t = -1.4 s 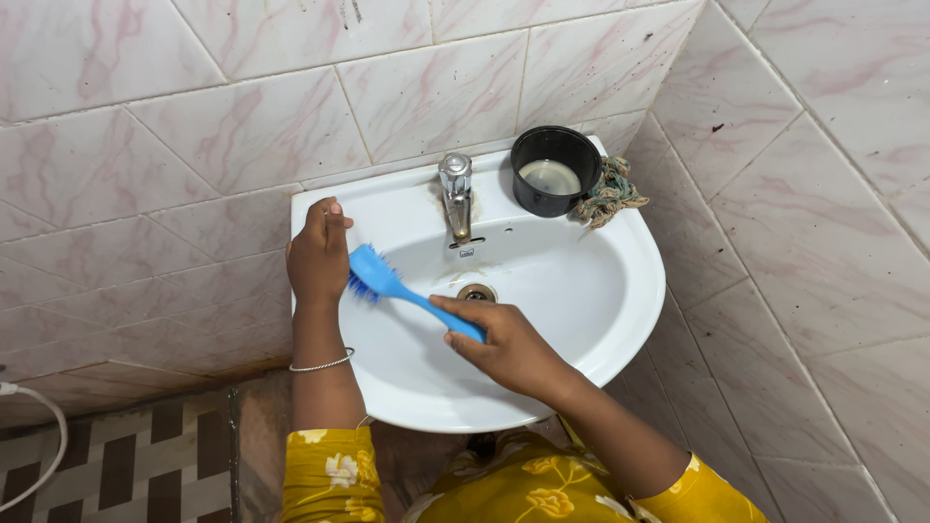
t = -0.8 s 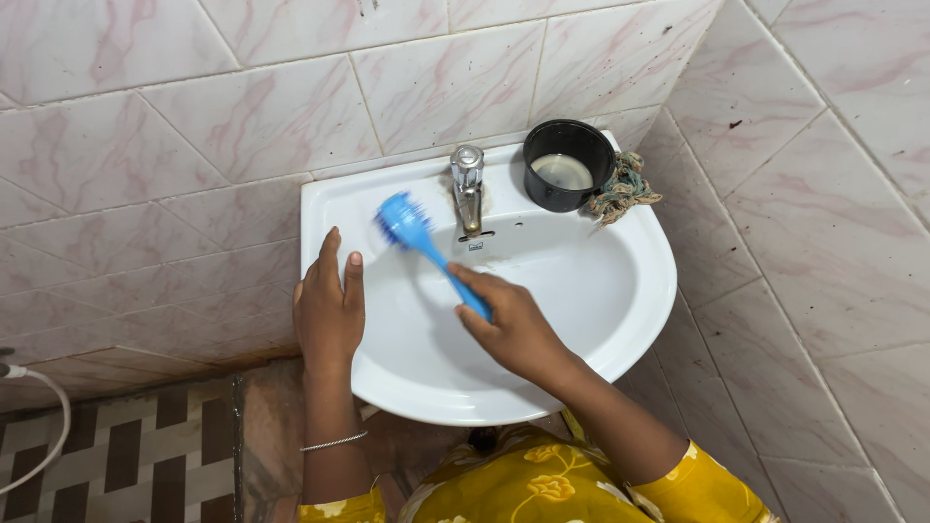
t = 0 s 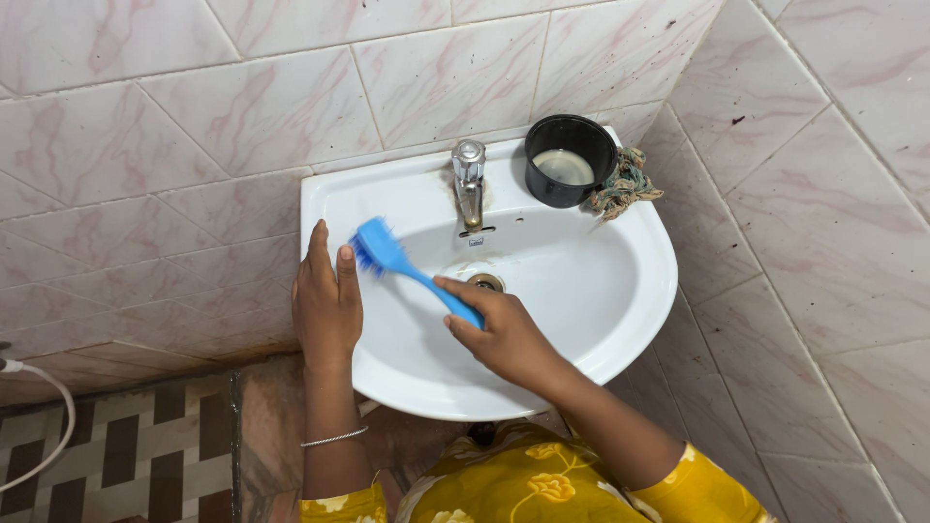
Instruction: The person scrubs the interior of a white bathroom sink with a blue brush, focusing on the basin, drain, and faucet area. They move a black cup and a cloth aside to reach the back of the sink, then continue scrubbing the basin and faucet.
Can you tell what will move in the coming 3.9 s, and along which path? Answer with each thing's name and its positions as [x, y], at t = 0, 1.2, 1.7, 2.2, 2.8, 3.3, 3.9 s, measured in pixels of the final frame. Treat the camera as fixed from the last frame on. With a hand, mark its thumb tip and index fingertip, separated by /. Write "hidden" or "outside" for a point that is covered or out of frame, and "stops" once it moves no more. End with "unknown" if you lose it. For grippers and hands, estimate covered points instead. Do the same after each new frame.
blue scrub brush: [416, 275] [422, 287] [433, 281] [429, 278] [431, 280] [450, 267] [461, 303]
left hand: [346, 245]/[320, 223] [356, 249]/[325, 224] [359, 249]/[328, 225] [370, 261]/[350, 241] [374, 265]/[353, 248] [375, 269]/[355, 244] [397, 287]/[380, 243]
right hand: [440, 320]/[432, 274] [456, 333]/[439, 293] [462, 319]/[449, 284] [462, 325]/[453, 283] [464, 327]/[455, 288] [478, 315]/[464, 268] [486, 324]/[482, 302]

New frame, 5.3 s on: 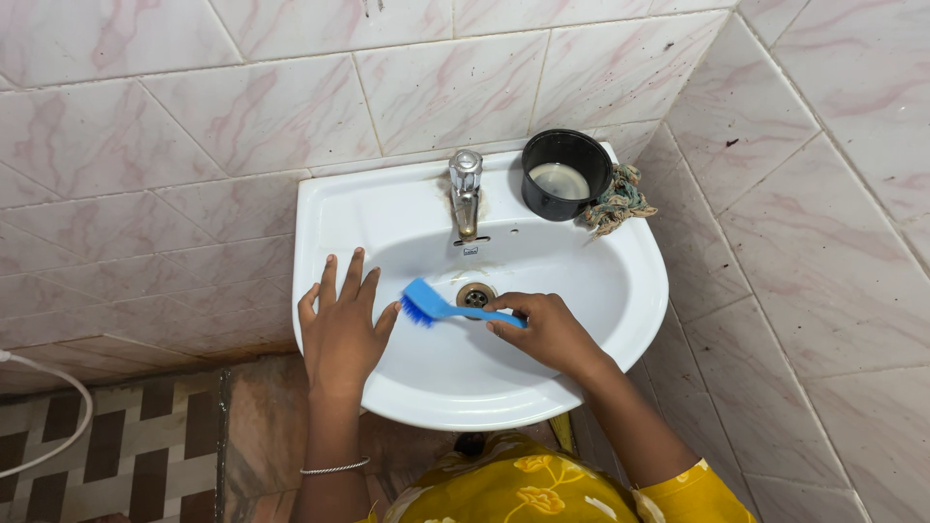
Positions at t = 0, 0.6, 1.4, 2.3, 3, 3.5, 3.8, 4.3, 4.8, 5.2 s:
blue scrub brush: [464, 311] [465, 319] [491, 317] [530, 297] [512, 318] [563, 285] [561, 286] [551, 302] [541, 329] [557, 324]
left hand: [395, 304]/[373, 271] [399, 304]/[377, 270] [398, 304]/[378, 272] [398, 306]/[379, 274] [431, 280]/[408, 228] [424, 288]/[410, 233] [423, 287]/[410, 233] [424, 288]/[410, 234] [452, 305]/[422, 224] [517, 259]/[503, 158]
right hand: [488, 327]/[486, 310] [480, 328]/[475, 309] [504, 331]/[500, 309] [551, 321]/[550, 301] [535, 336]/[531, 318] [583, 305]/[579, 291] [581, 307]/[576, 295] [576, 315]/[574, 304] [573, 335]/[570, 324] [588, 331]/[584, 317]

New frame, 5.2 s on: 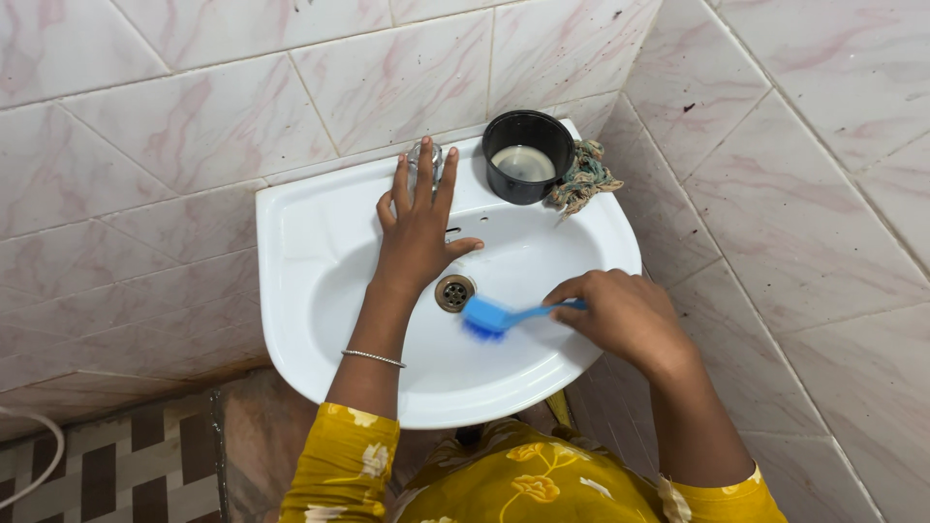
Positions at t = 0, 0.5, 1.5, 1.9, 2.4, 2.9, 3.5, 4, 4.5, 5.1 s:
blue scrub brush: [526, 312] [552, 281] [557, 103] [555, 102] [564, 85] [454, 158] [334, 222] [399, 177] [533, 186] [534, 179]
black cup: [526, 157] [526, 157] [527, 149] [518, 150] [512, 157] [333, 179] [306, 210] stops
left hand: [482, 251]/[454, 152] [469, 237]/[447, 166] [515, 156]/[469, 117] [502, 163]/[485, 135] [497, 166]/[490, 143] [327, 209]/[296, 178] [308, 240]/[287, 212] [266, 215]/[220, 220] [487, 217]/[418, 139] [479, 208]/[421, 142]
right hand: [556, 316]/[553, 303] [568, 299]/[565, 282] [563, 180]/[596, 143] [572, 169]/[577, 163] [570, 144]/[574, 137] [505, 182]/[509, 153] [356, 227]/[356, 210] [432, 194]/[441, 166] [549, 207]/[556, 187] [541, 202]/[546, 182]

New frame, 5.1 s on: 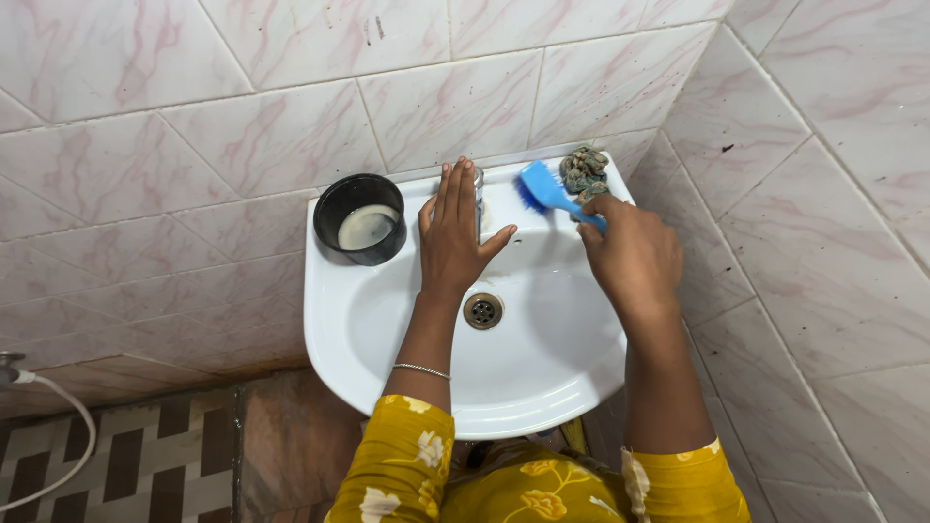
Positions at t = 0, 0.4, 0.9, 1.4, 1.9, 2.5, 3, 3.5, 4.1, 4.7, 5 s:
blue scrub brush: [571, 208] [570, 222] [577, 239] [561, 242] [560, 259] [545, 246] [538, 246] [587, 223] [573, 234] [618, 208] [637, 199]
left hand: [514, 230]/[466, 165] [515, 230]/[470, 166] [513, 231]/[472, 167] [509, 229]/[475, 169] [495, 224]/[476, 171] [489, 205]/[463, 167] [487, 204]/[459, 165] [494, 207]/[462, 166] [505, 215]/[465, 167] [507, 221]/[475, 171] [528, 230]/[518, 179]
right hand: [577, 230]/[583, 212] [580, 248]/[581, 221] [577, 256]/[577, 232] [561, 258]/[561, 233] [563, 270]/[555, 251] [543, 258]/[539, 240] [532, 255]/[527, 242] [580, 227]/[572, 217] [579, 241]/[576, 226] [623, 231]/[630, 209] [641, 227]/[653, 210]

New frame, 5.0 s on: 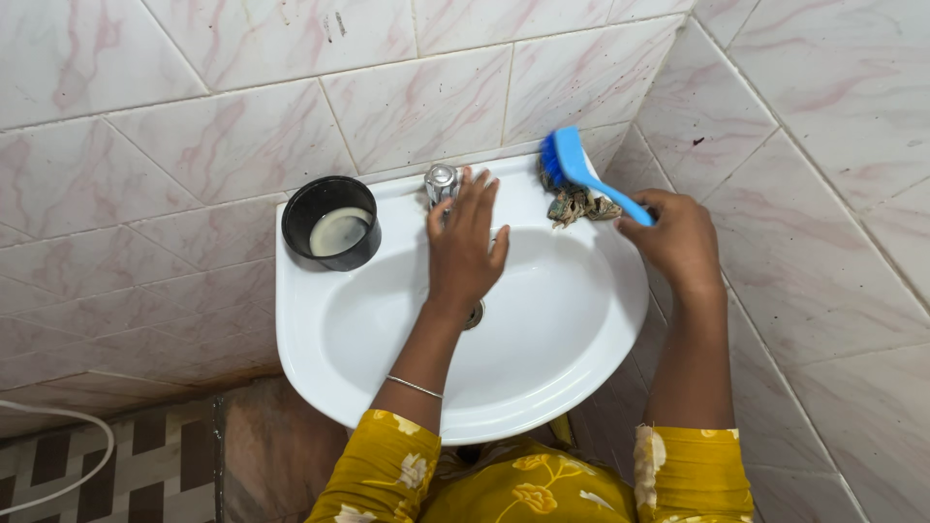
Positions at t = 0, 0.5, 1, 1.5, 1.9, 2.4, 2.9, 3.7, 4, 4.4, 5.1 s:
blue scrub brush: [613, 195] [645, 173] [641, 171] [605, 162] [550, 171] [550, 179] [570, 203] [534, 217] [518, 222] [525, 230] [539, 232]
ragged green and beige cloth: [577, 196] [590, 190] [580, 196] [471, 159] [385, 172] [417, 203] [410, 205] [398, 209] stops
left hand: [506, 230]/[493, 179] [587, 216]/[568, 150] [570, 208]/[570, 175] [487, 178]/[456, 153] [400, 185]/[374, 164] [394, 196]/[399, 175] [429, 221]/[421, 168] [477, 178]/[456, 154] [473, 179]/[458, 156] stops
right hand: [618, 223]/[630, 205] [644, 203]/[653, 199] [639, 200]/[648, 196] [603, 195]/[612, 189] [553, 202]/[563, 197] [551, 206]/[560, 200] [575, 224]/[578, 197] [535, 229]/[526, 200] [510, 236]/[505, 180] [513, 232]/[529, 202] [529, 232]/[530, 209]

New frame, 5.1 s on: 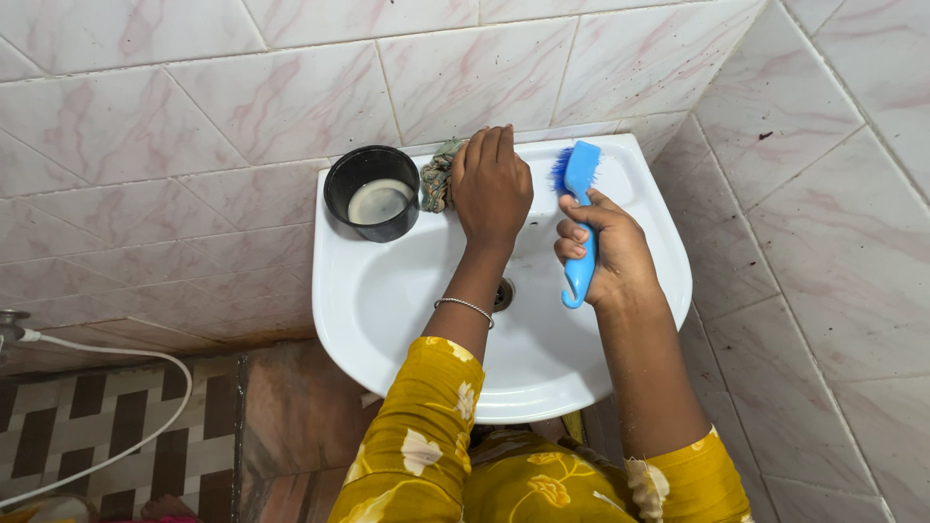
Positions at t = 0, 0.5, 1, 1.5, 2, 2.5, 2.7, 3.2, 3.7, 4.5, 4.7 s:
blue scrub brush: [583, 212] [565, 213] [572, 208] [566, 204] [562, 203] [584, 205] [572, 209] [590, 222] [594, 233] [589, 204] [565, 205]
right hand: [573, 210]/[575, 188] [559, 209]/[555, 191] [558, 207]/[558, 181] [559, 201]/[552, 183] [557, 197]/[547, 185] [574, 199]/[572, 181] [571, 202]/[562, 190] [580, 212]/[578, 199] [589, 218]/[588, 208] [578, 199]/[579, 180] [567, 199]/[553, 186]

